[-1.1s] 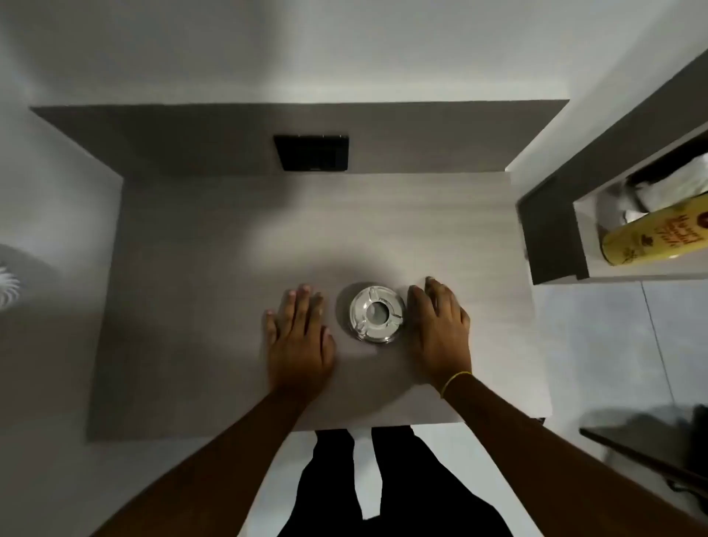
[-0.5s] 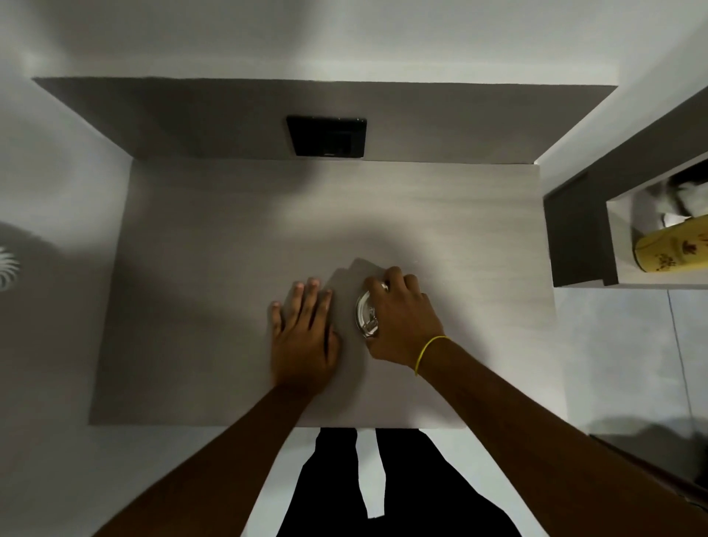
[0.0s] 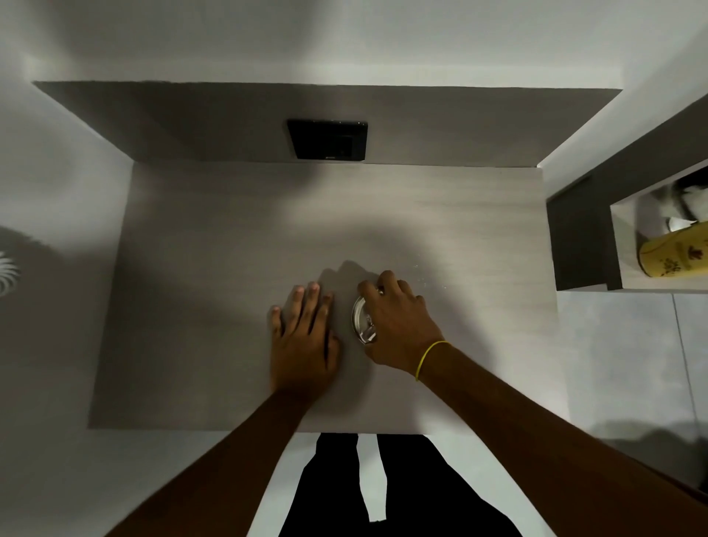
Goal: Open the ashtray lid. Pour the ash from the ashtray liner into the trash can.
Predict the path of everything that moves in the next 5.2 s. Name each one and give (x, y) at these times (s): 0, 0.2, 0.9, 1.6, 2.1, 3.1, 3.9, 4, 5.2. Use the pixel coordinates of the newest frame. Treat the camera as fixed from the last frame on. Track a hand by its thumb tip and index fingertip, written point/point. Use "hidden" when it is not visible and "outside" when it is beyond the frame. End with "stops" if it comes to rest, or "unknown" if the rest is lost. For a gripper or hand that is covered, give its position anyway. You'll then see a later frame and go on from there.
round metal ashtray lid with center hole: (377, 314) (377, 315) (378, 308) (453, 279) stops
round metal ashtray liner bowl: hidden hidden hidden (382, 313) (375, 315) (593, 424) hidden hidden (621, 439)
left hand: (331, 332)/(323, 292) (330, 332)/(323, 293) (331, 331)/(323, 293) (332, 327)/(321, 295) (338, 339)/(323, 303) (522, 435)/(552, 414) (523, 445)/(552, 417) (523, 445)/(552, 418) (516, 437)/(558, 415)
right hand: (367, 352)/(364, 291) (369, 352)/(363, 289) (364, 344)/(369, 283) (435, 300)/(452, 255) (404, 323)/(403, 312) (599, 425)/(629, 414) (544, 408)/(541, 380) (543, 407)/(539, 387) (627, 463)/(647, 475)

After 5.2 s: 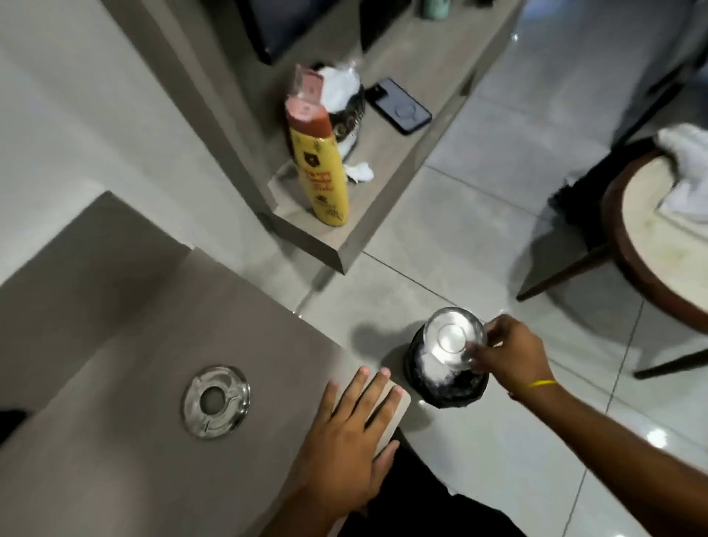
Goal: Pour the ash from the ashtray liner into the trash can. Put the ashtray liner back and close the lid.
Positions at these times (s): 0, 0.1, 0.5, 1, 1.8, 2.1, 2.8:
round metal ashtray lid with center hole: (215, 401) (215, 401) (215, 401) (215, 401) (171, 462) (159, 528) (165, 527)
round metal ashtray liner bowl: (454, 338) (431, 343) (244, 458) (178, 516) outside hidden hidden
left hand: (392, 444)/(394, 387) (393, 443)/(385, 385) (218, 535)/(194, 506) outside outside outside outside
right hand: (472, 351)/(487, 343) (447, 358)/(466, 355) (276, 449)/(277, 445) (197, 491)/(211, 489) outside/(130, 461) outside/(113, 532) outside/(95, 527)

